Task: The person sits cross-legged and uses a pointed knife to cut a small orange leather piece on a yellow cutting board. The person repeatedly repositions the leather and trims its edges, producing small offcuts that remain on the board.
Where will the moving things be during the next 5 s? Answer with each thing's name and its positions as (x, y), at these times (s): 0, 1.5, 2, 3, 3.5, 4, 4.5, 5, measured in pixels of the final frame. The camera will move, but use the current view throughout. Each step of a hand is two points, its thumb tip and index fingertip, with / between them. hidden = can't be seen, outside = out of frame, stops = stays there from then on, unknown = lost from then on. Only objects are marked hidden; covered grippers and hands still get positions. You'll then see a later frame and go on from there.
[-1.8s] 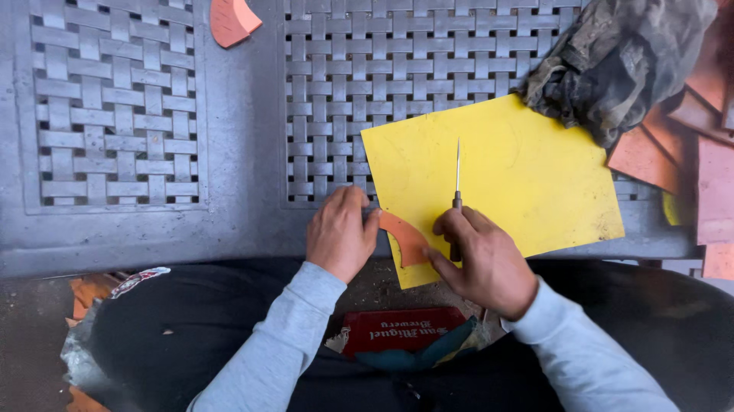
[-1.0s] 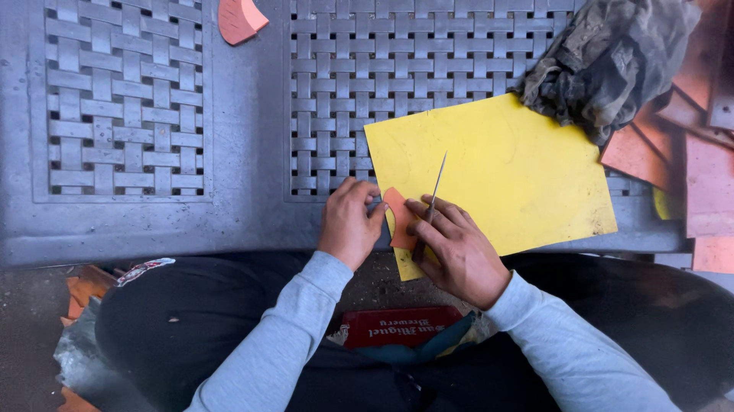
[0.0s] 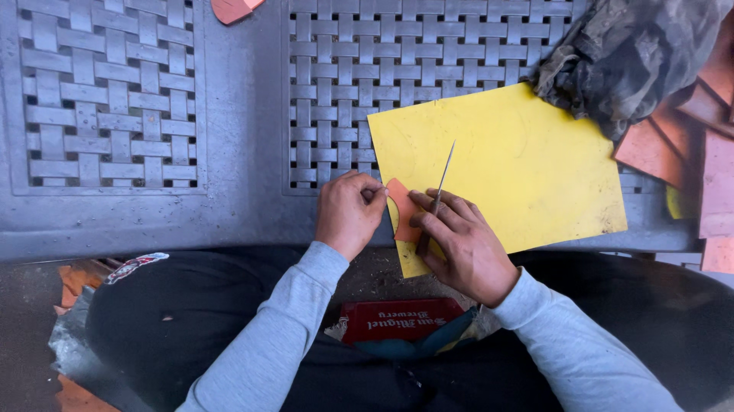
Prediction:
wooden-handled pointed awl: (437, 200) (437, 202) (436, 200) (421, 198) (446, 177) (441, 185) (448, 199) (460, 245)
left hand: (384, 192)/(380, 193) (384, 195)/(377, 200) (385, 194)/(378, 200) (391, 225)/(394, 196) (405, 237)/(401, 195) (407, 242)/(400, 198) (408, 232)/(405, 197) (409, 231)/(406, 198)
right hand: (426, 251)/(415, 220) (424, 253)/(412, 220) (421, 251)/(413, 220) (415, 243)/(406, 215) (457, 182)/(451, 171) (446, 184)/(447, 185) (450, 200)/(452, 202) (460, 250)/(463, 255)

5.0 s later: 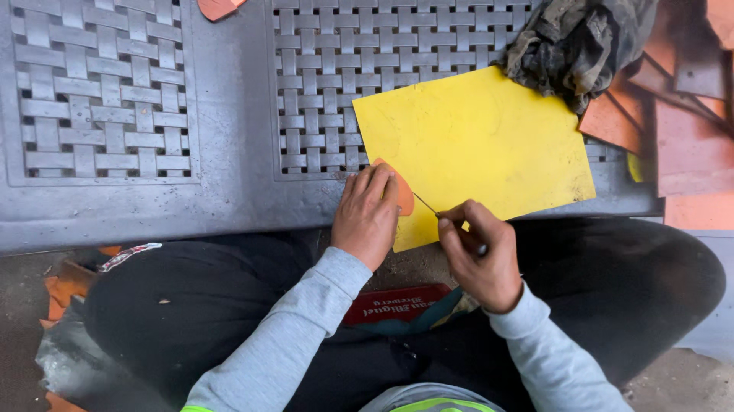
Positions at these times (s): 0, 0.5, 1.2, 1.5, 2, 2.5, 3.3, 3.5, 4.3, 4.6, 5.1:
wooden-handled pointed awl: (443, 217) (435, 257) (424, 245) (435, 247) (443, 151) (372, 116) (436, 100) (471, 150) (399, 160) (381, 166) (403, 199)
small curved orange leather piece: (400, 189) (398, 190) (399, 193) (399, 193) (385, 175) (382, 169) (386, 168) (399, 184) (397, 188) (394, 194) (391, 179)
left hand: (395, 212)/(390, 179) (390, 210)/(390, 181) (389, 206)/(388, 184) (384, 203)/(390, 184) (403, 201)/(391, 178) (411, 198)/(396, 174) (404, 198)/(399, 183) (394, 202)/(396, 155) (400, 213)/(372, 148) stops
right hand: (444, 222)/(446, 227) (436, 261)/(437, 253) (426, 254)/(426, 243) (441, 254)/(443, 248) (438, 144)/(445, 141) (365, 112)/(376, 107) (430, 93)/(438, 85) (468, 144)/(472, 142) (392, 163)/(403, 164) (373, 166)/(386, 160) (394, 201)/(390, 188)

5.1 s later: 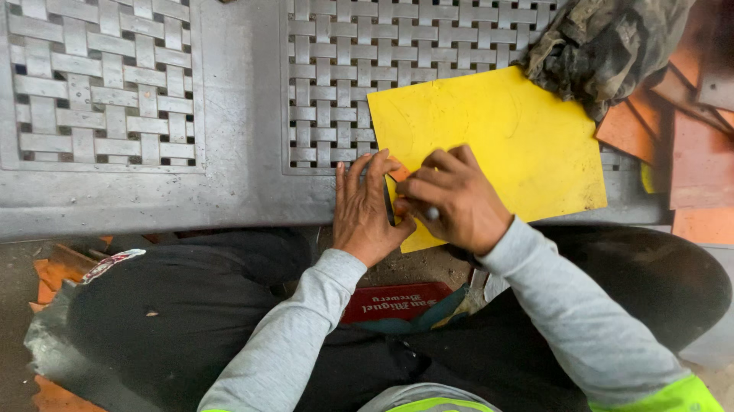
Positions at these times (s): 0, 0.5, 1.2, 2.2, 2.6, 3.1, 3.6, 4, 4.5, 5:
wooden-handled pointed awl: (417, 206) (461, 173) (512, 174) (582, 152) (585, 153) (577, 157) (583, 148) (579, 162) (524, 196) (495, 166)
small curved orange leather piece: (403, 183) (411, 189) (415, 191) (364, 236) (345, 253) hidden hidden hidden (450, 204) (465, 193)
yellow rectangular sheet: (486, 157) (486, 157) (486, 157) (484, 158) (482, 153) (480, 163) (476, 160) (467, 160) (503, 174) (503, 174)
left hand: (411, 219)/(384, 151) (407, 218)/(392, 155) (398, 226)/(421, 182) (363, 227)/(356, 186) (358, 237)/(352, 225) (354, 238)/(350, 238) (350, 275)/(347, 276) (406, 301)/(403, 300) (421, 195)/(431, 190) (353, 152)/(353, 139)
right hand: (407, 207)/(404, 195) (454, 180)/(457, 173) (501, 174)/(507, 167) (558, 156)/(575, 141) (558, 158)/(576, 142) (551, 157)/(563, 144) (555, 150)/(563, 140) (559, 156)/(566, 150) (489, 223)/(488, 196) (462, 181)/(468, 150)

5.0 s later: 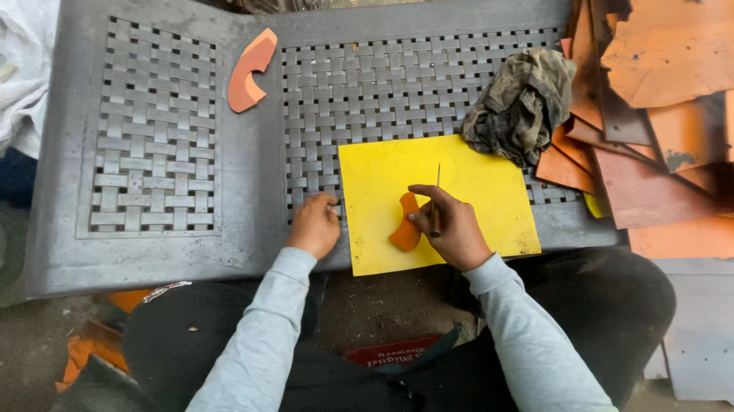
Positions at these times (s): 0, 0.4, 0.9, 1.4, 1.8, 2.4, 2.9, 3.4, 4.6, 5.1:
wooden-handled pointed awl: (436, 203) (431, 198) (420, 215) (427, 225) (421, 225) (418, 226) (416, 226) stops
small curved orange leather piece: (409, 223) (402, 217) (385, 217) (397, 228) (392, 227) stops
left hand: (331, 205)/(331, 195) (345, 215)/(342, 196) (341, 209)/(336, 186) (346, 223)/(345, 205) (358, 223)/(371, 211) (354, 222)/(367, 210) (355, 228)/(369, 220) stops
right hand: (411, 216)/(414, 192) (405, 212)/(413, 193) (400, 248)/(403, 228) (417, 261)/(408, 231) (413, 263)/(401, 230) (410, 266)/(399, 232) (404, 266)/(396, 234) (405, 266)/(395, 231) stops

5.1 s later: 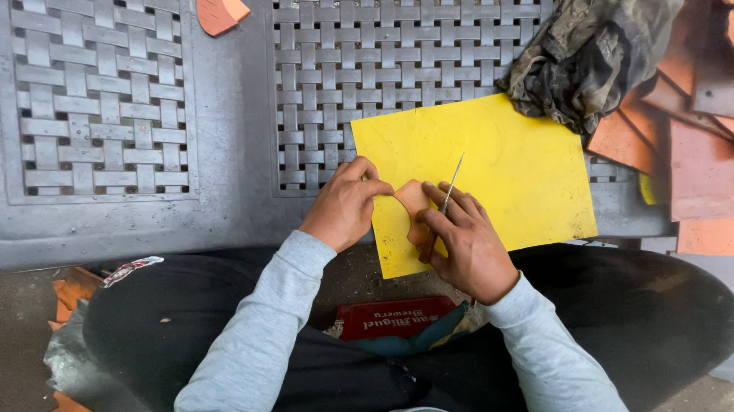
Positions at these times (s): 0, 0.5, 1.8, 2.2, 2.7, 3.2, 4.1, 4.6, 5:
wooden-handled pointed awl: (444, 207) (444, 208) (441, 211) (441, 209) (488, 180) (468, 173) (470, 213) (456, 274) (509, 240)
left hand: (370, 202)/(390, 196) (371, 203)/(390, 196) (369, 196)/(384, 181) (411, 243)/(414, 203) (414, 245)/(415, 209) (413, 244)/(414, 204) (418, 240)/(419, 215) stops
right hand: (429, 254)/(420, 216) (429, 254)/(419, 218) (425, 255)/(418, 219) (425, 250)/(421, 216) (499, 163)/(476, 160) (462, 164)/(459, 171) (462, 209)/(459, 216) (450, 272)/(449, 277) (501, 239)/(505, 237)

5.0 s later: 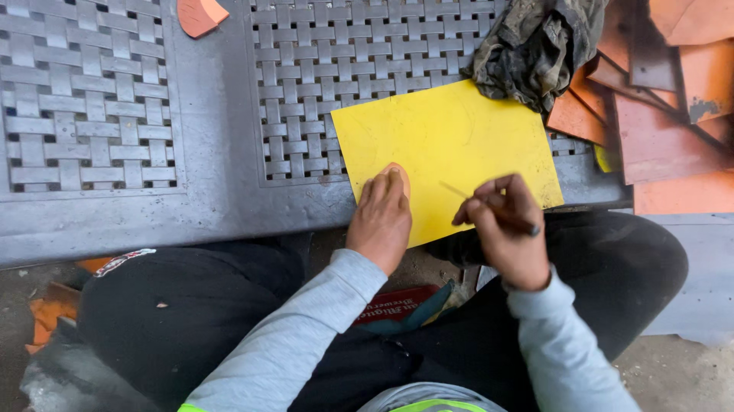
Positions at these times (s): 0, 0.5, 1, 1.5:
wooden-handled pointed awl: (482, 204) (406, 123) (394, 126) (420, 108)
small curved orange leather piece: (400, 185) (395, 173) stops
left hand: (396, 212)/(396, 192) (410, 209)/(400, 179) stops
right hand: (474, 203)/(478, 201) (392, 126)/(400, 133) (381, 126)/(391, 135) (408, 113)/(419, 117)

